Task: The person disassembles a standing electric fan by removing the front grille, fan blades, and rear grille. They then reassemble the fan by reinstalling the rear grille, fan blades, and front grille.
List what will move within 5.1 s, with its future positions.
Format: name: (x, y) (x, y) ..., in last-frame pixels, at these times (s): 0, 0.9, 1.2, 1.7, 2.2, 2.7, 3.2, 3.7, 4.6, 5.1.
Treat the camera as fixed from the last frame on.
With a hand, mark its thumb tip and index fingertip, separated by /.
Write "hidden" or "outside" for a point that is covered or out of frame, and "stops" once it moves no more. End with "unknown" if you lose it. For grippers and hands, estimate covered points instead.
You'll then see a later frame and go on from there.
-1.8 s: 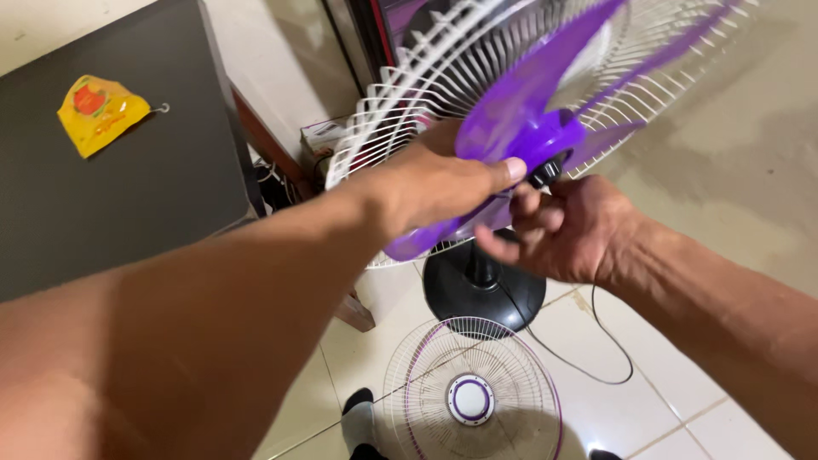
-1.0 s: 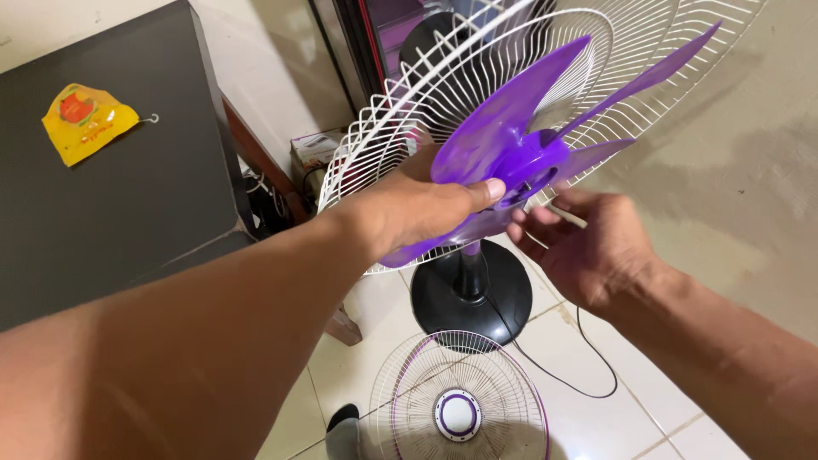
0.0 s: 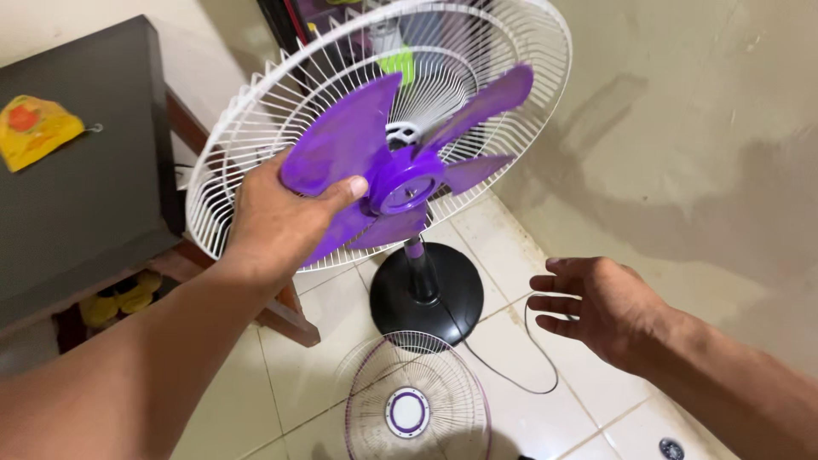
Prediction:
purple fan blade: (404, 179) hidden (296, 178) (244, 203) hidden hidden outside (453, 414) (412, 384) (412, 384)
left hand: (360, 188)/(343, 172) (335, 159)/(350, 169) (328, 135)/(343, 143) (267, 50)/(340, 79) (295, 81)/(351, 126) (399, 274)/(416, 283) (417, 352)/(434, 364) (389, 401)/(383, 403) (412, 356)/(392, 351) (461, 150)/(435, 102)
right hand: (556, 264)/(544, 270) (413, 162)/(414, 198) (403, 125)/(399, 169) (442, 164)/(425, 176) (526, 197)/(507, 221) (551, 269)/(543, 292) (479, 368)/(508, 316) (450, 422)/(439, 380) (453, 320)/(459, 308) (500, 128)/(499, 153)

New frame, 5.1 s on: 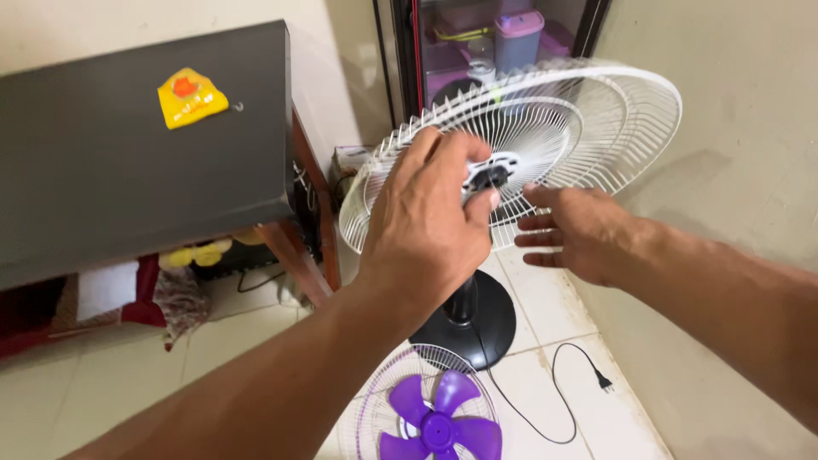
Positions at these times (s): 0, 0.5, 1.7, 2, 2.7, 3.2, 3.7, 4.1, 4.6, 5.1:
white rear fan grille: (498, 166) (502, 133) (464, 145) (465, 150) (463, 150) (462, 145) (454, 147) stops
left hand: (482, 207)/(471, 168) (435, 123)/(438, 95) (421, 143)/(420, 122) (416, 139)/(424, 125) (424, 141)/(422, 123) (406, 127)/(417, 119) (388, 106)/(406, 105) (389, 106)/(403, 105) (388, 105)/(396, 103) (383, 111)/(398, 103)
right hand: (530, 190)/(528, 208) (515, 168)/(512, 186) (495, 170)/(499, 171) (486, 181)/(502, 178) (494, 174)/(489, 176) (502, 170)/(474, 182) (515, 177)/(494, 205) (487, 161)/(482, 170) (491, 166)/(466, 178) (513, 171)/(489, 202)

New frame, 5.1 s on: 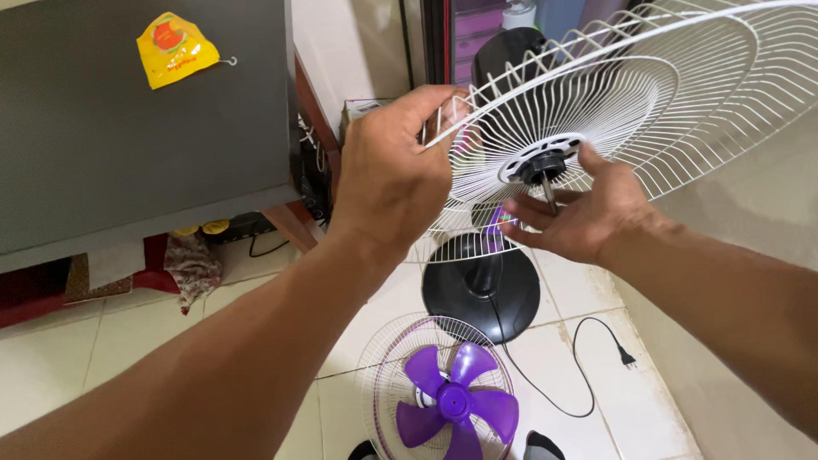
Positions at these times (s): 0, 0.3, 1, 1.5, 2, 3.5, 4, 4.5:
white rear fan grille: (546, 153) (542, 152) (549, 161) (550, 164) (563, 304) (601, 441) (580, 403) (606, 373)
black grille lock nut: (543, 166) (540, 165) (544, 176) (536, 187) (563, 324) outside (617, 445) (617, 445)
left hand: (458, 110)/(472, 95) (448, 112)/(462, 92) (452, 118)/(458, 105) (448, 123)/(453, 105) (465, 287)/(471, 275) (566, 452)/outside (552, 442)/(547, 444) (605, 458)/(584, 448)
right hand: (583, 161)/(551, 197) (581, 157)/(536, 193) (560, 168)/(553, 171) (552, 175)/(545, 178) (577, 313)/(565, 318) outside (612, 430)/(615, 427) (707, 458)/(708, 429)

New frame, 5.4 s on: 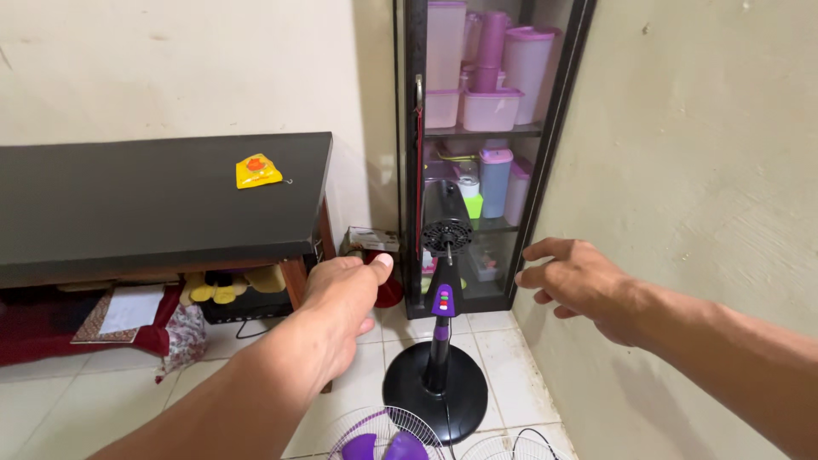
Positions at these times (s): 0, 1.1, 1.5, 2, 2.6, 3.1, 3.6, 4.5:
black oscillation knob pin: (449, 189) (454, 212) (470, 197) (486, 184) (545, 290) (555, 447) outside outside
left hand: (385, 255)/(369, 264) (432, 206)/(418, 208) (451, 227)/(443, 221) (445, 208)/(424, 207) (432, 274)/(406, 257) (441, 394)/(416, 360) (379, 458)/(362, 429) outside
right hand: (521, 277)/(525, 261) (457, 204)/(447, 193) (460, 180)/(458, 177) (489, 163)/(494, 162) (545, 286)/(550, 284) (567, 459)/(576, 454) outside outside

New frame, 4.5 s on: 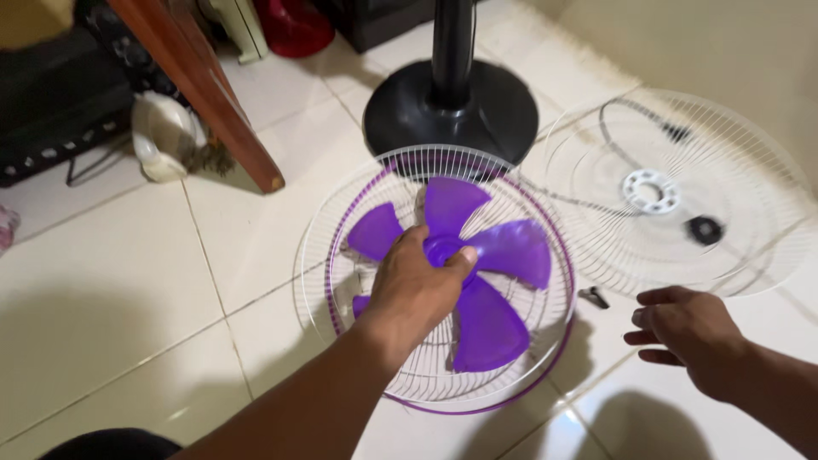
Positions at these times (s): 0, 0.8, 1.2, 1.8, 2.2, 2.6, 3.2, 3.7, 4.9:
white rear fan grille: (649, 192) (649, 192) (649, 192) (649, 192) (649, 192) (649, 192) (649, 192) (649, 192) (623, 263)

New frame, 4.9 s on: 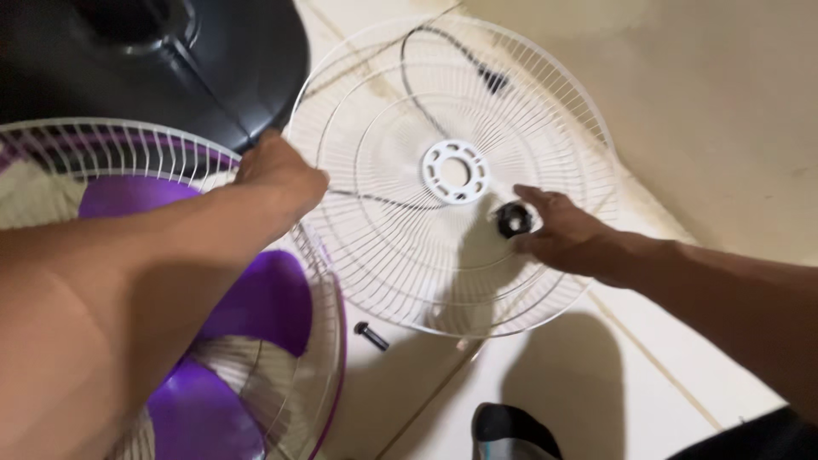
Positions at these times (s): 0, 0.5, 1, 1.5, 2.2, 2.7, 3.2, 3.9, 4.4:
black grille lock nut: (514, 220) (502, 248) hidden hidden hidden hidden hidden hidden hidden
left hand: (317, 178)/(279, 152) (262, 122)/(250, 99) unknown
right hand: (513, 245)/(516, 189) (500, 255)/(508, 228) unknown

